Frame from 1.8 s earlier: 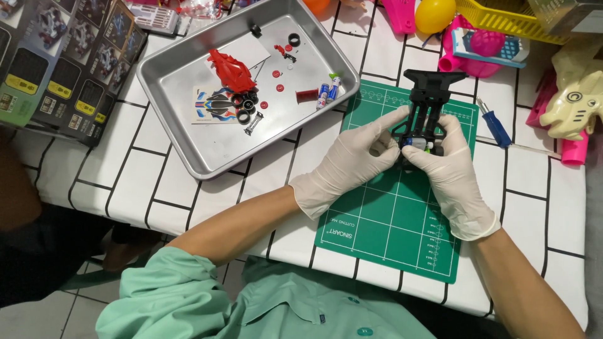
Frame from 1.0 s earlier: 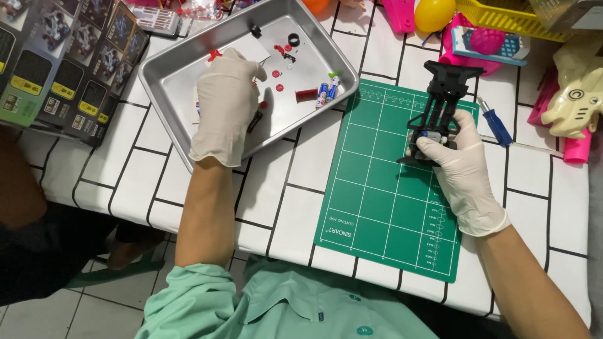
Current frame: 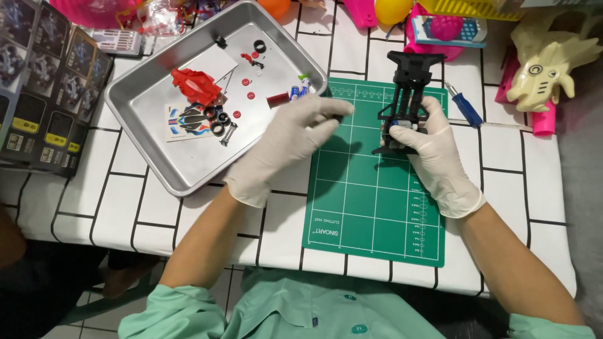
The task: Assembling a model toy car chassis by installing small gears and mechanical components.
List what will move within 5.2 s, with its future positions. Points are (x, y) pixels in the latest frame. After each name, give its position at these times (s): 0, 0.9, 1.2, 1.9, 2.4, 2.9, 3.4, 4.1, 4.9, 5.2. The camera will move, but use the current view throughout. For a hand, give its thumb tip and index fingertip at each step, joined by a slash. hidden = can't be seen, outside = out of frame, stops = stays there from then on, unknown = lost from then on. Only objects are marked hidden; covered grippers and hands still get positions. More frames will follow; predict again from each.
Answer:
left hand: (336, 122)/(354, 103) (364, 142)/(369, 124) (365, 142)/(368, 125) (369, 146)/(368, 125) (368, 143)/(366, 124) (373, 145)/(370, 123) (372, 144)/(368, 126) (374, 144)/(372, 122) (374, 144)/(368, 128) (376, 148)/(370, 127)

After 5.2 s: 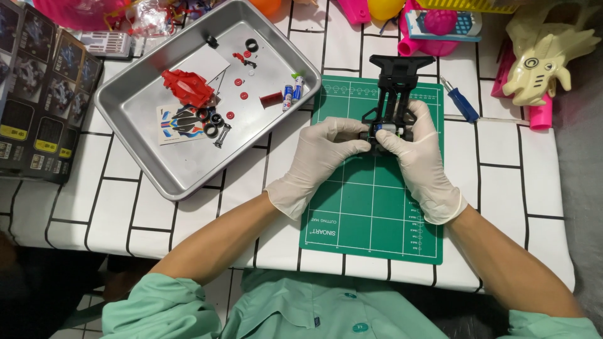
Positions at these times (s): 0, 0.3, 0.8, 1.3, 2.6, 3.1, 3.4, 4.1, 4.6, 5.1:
left hand: (372, 147)/(366, 126) (376, 146)/(367, 124) (369, 142)/(362, 128) (371, 146)/(364, 124) (367, 136)/(364, 120) (366, 136)/(363, 121) (366, 135)/(363, 122) (364, 135)/(362, 120) (369, 140)/(365, 122) (371, 144)/(368, 124)
right hand: (376, 130)/(392, 110) (378, 129)/(394, 110) (377, 130)/(394, 109) (376, 129)/(392, 109) (397, 114)/(391, 98) (384, 134)/(382, 100) (387, 137)/(386, 103) (387, 132)/(383, 101) (377, 138)/(385, 100) (376, 136)/(389, 103)

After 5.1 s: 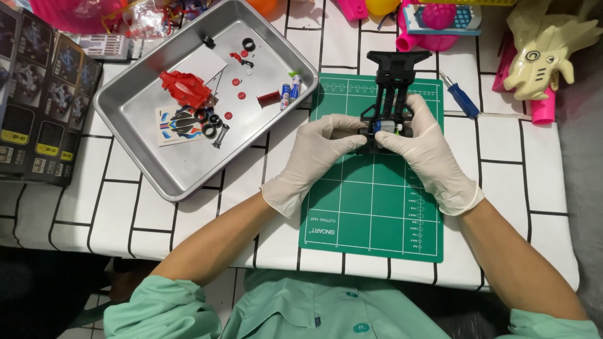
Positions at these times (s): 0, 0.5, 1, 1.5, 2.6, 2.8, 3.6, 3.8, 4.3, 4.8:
black toy car chassis: (390, 101) (391, 101) (393, 101) (392, 101) (404, 98) (403, 99) (405, 98) (405, 98) (402, 103) (400, 100)
black rubber tire: (209, 131) (209, 131) (209, 131) (209, 131) (209, 131) (209, 131) (227, 108) (232, 102) (367, 139) (369, 136)
left hand: (369, 142)/(365, 122) (370, 142)/(365, 122) (371, 140)/(365, 119) (370, 140)/(365, 121) (352, 129)/(350, 116) (312, 109)/(304, 106) (217, 136)/(210, 122) (246, 112)/(237, 92) (365, 150)/(365, 124) (367, 145)/(368, 122)

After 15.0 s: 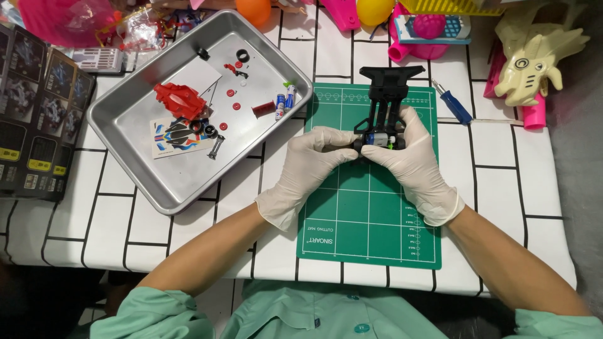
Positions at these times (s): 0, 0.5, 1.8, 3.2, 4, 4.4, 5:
left hand: (364, 156)/(353, 135) (365, 156)/(356, 138) (363, 156)/(358, 135) (364, 156)/(357, 135) (363, 155)/(355, 135) (356, 145)/(352, 128) (355, 144)/(350, 117)
right hand: (356, 150)/(378, 114) (357, 151)/(377, 116) (360, 153)/(382, 115) (360, 151)/(381, 112) (357, 152)/(380, 112) (363, 149)/(372, 106) (384, 143)/(372, 103)

